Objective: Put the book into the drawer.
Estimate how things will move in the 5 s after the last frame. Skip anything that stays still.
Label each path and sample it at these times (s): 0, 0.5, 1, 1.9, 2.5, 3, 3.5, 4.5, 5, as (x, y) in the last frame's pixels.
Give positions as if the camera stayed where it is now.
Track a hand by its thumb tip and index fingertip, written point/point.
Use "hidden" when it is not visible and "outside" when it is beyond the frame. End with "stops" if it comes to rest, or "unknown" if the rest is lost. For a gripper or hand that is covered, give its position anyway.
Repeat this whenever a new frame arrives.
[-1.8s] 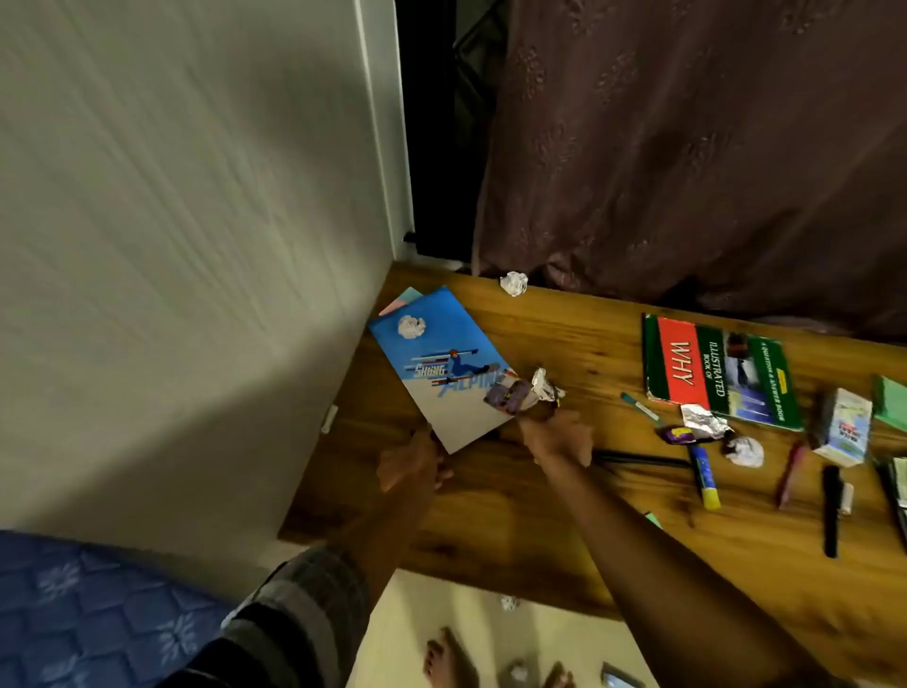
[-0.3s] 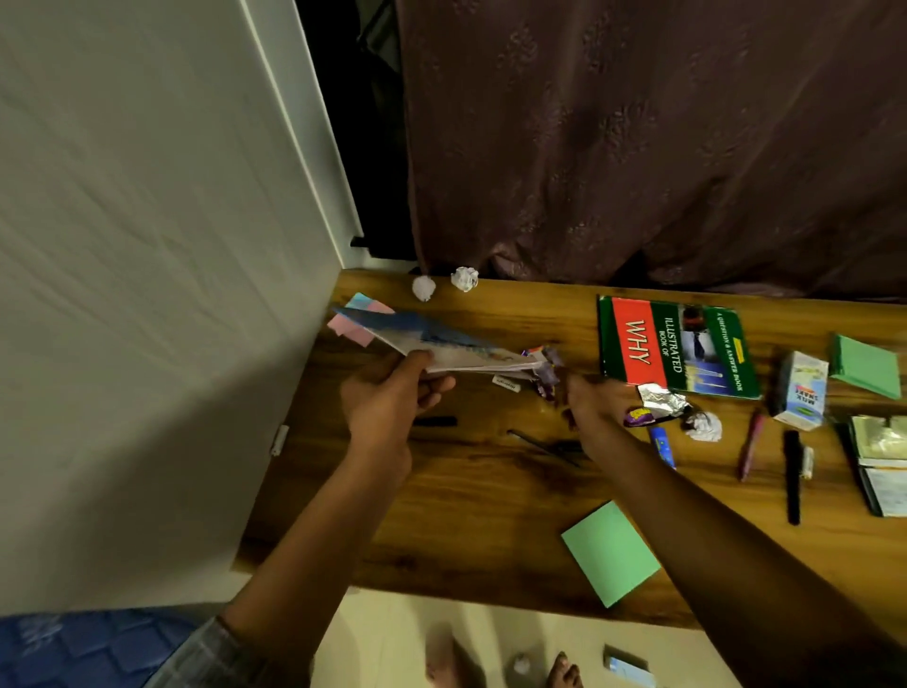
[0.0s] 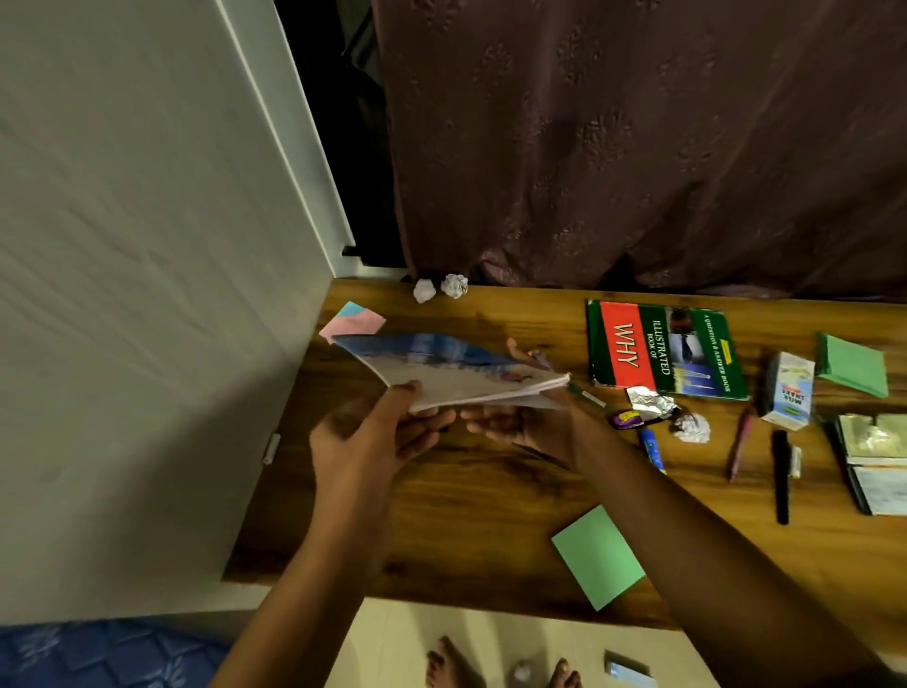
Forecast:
blue and white Alpine skiing notebook: (451, 372) (423, 537) (428, 574) (441, 462) (442, 454) stops
wooden desk drawer: hidden hidden hidden hidden hidden hidden (504, 615) (500, 681) outside
right hand: (519, 364)/(486, 398) (483, 539)/(479, 523) (474, 569)/(491, 551) (487, 460)/(500, 458) (532, 658)/outside (626, 623)/(574, 617) (647, 635)/(577, 611) unknown

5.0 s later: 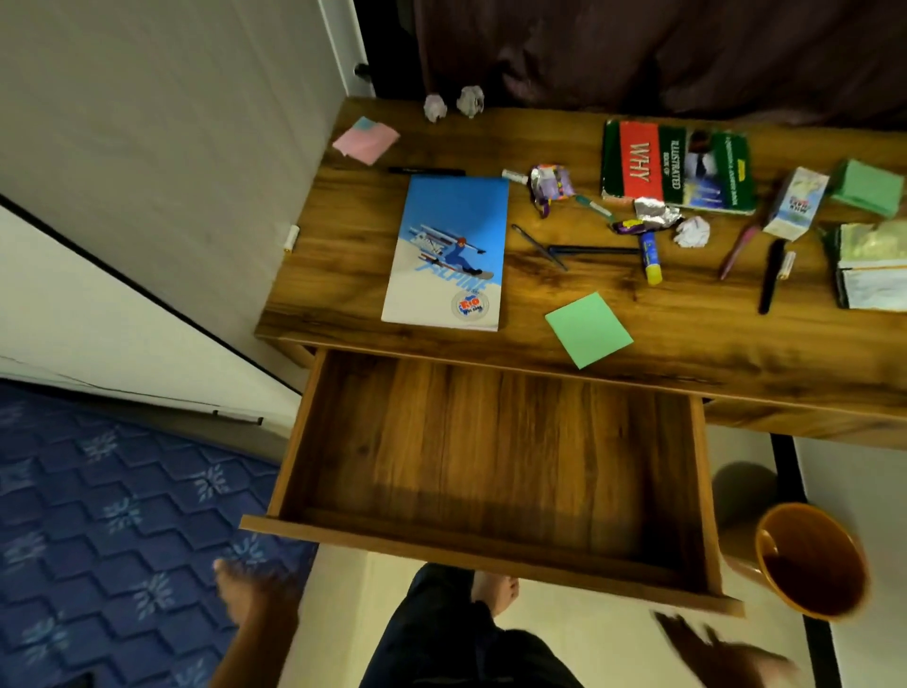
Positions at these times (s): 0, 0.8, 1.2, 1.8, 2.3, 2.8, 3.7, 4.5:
blue and white Alpine skiing notebook: (449, 250) (449, 249) (451, 251) (431, 281) (400, 385) (388, 492) (399, 428) (384, 427)

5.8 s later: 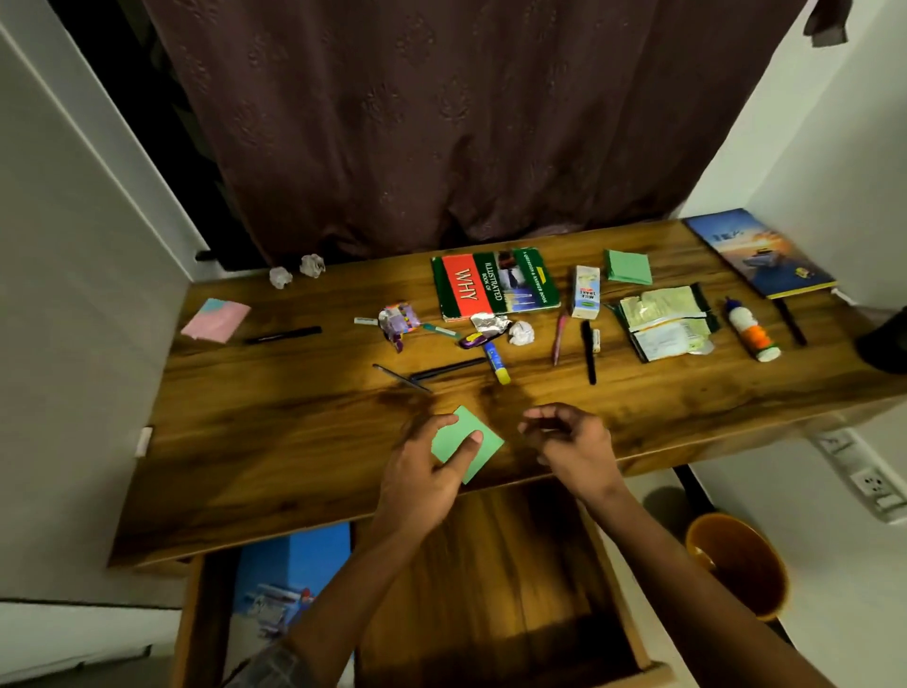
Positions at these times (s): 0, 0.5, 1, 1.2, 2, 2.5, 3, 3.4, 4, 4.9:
green and red Illustrated Book of Why: (495, 282) (495, 282) (495, 282) (495, 282) (501, 281) (505, 278) (517, 287) (521, 319) (441, 477) (414, 645)
left hand: (480, 434)/(459, 415) (630, 365)/(599, 358) (557, 310)/(538, 315) (515, 303)/(512, 308) (463, 287)/(441, 301) (447, 301)/(453, 300) (463, 317)/(460, 309) (458, 369)/(453, 359) (383, 581)/(375, 561) outside
right hand: (522, 429)/(526, 416) (637, 368)/(635, 357) (609, 321)/(611, 312) (579, 311)/(587, 309) (547, 274)/(554, 278) (557, 268)/(573, 270) (576, 287)/(579, 282) (595, 323)/(597, 309) (538, 454)/(545, 428) (494, 564)/(476, 522)

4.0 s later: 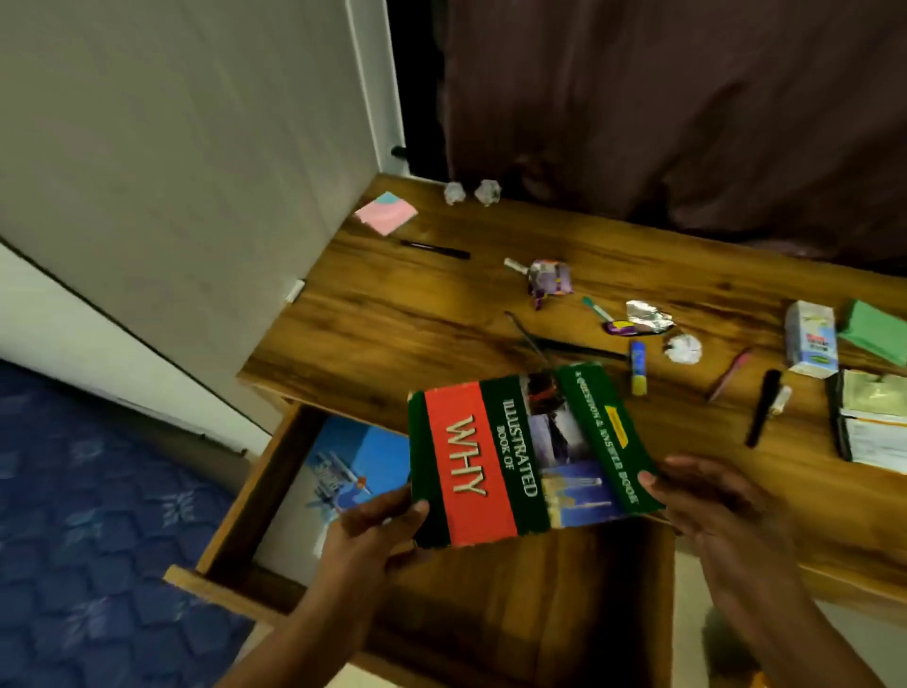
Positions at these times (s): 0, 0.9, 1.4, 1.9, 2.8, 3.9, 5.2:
green and red Illustrated Book of Why: (524, 451) (436, 586) (451, 546) (450, 543) (447, 546) (453, 529) (453, 529)
left hand: (423, 514)/(424, 492) outside (453, 684)/(448, 652) (408, 554)/(410, 557) (435, 592)/(410, 505) outside/(847, 639) outside
right hand: (650, 488)/(670, 464) (533, 563)/(533, 513) (504, 518)/(514, 501) (505, 510)/(524, 496) (499, 530)/(509, 532) outside outside

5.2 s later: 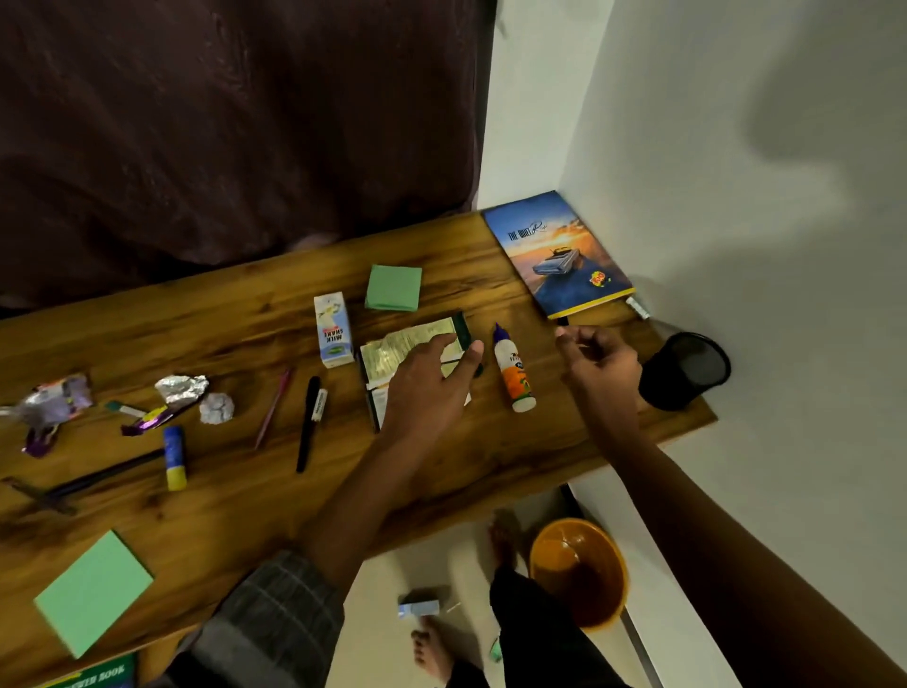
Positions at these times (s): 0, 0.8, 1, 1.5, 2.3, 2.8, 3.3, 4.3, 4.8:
The Quiet Ride notebook with car cover: (557, 254) (553, 244) (552, 246) (550, 249) (473, 283) (381, 400) outside outside outside
left hand: (479, 338)/(458, 332) (524, 248)/(511, 265) (522, 237)/(512, 249) (517, 252)/(513, 252) (421, 282)/(425, 269) (310, 422)/(319, 412) outside outside outside
right hand: (564, 330)/(565, 334) (569, 223)/(580, 218) (570, 219)/(578, 210) (568, 216)/(576, 209) (519, 254)/(515, 246) (428, 345)/(421, 325) (315, 665)/(287, 644) outside outside

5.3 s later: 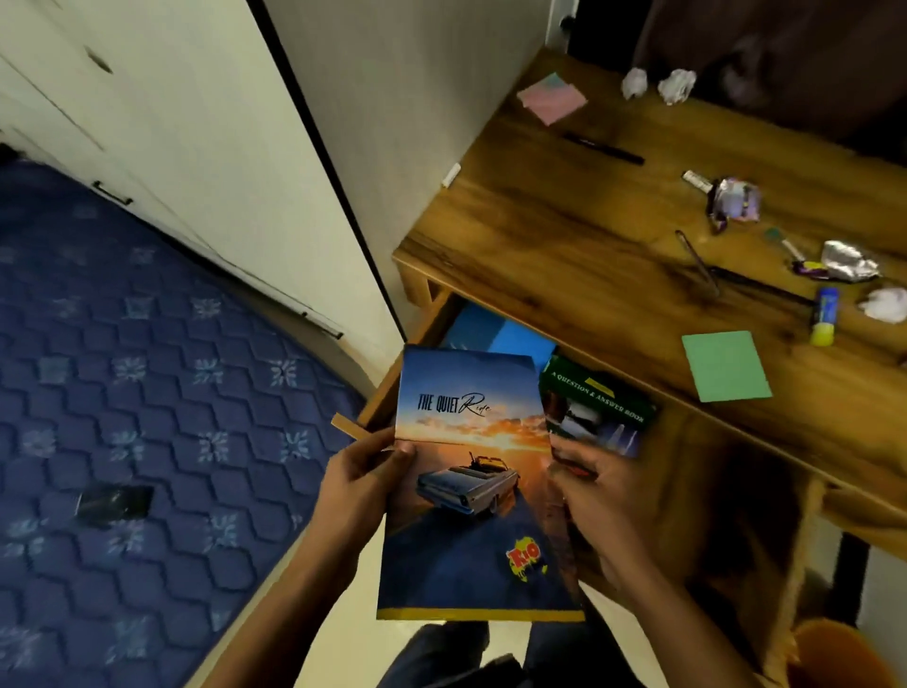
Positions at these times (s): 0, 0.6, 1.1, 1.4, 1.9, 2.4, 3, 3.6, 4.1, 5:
The Quiet Ride notebook with car cover: (475, 479) (464, 439) (466, 410) (473, 403) (468, 391) (465, 391) (465, 393) (468, 379) (472, 385) (472, 385)
left hand: (403, 446)/(418, 436) (414, 391)/(418, 400) (428, 369)/(445, 344) (469, 383)/(451, 345) (471, 376)/(489, 348) (464, 421)/(466, 405) (449, 441)/(472, 412) (482, 441)/(497, 423) (418, 465)/(439, 474) (374, 487)/(401, 499)
right hand: (541, 458)/(545, 437) (532, 426)/(537, 408) (529, 399)/(538, 385) (523, 409)/(530, 382) (504, 394)/(516, 381) (488, 403)/(478, 401) (454, 420)/(505, 375) (547, 447)/(621, 439) (650, 594)/(602, 592) (636, 686)/(564, 642)

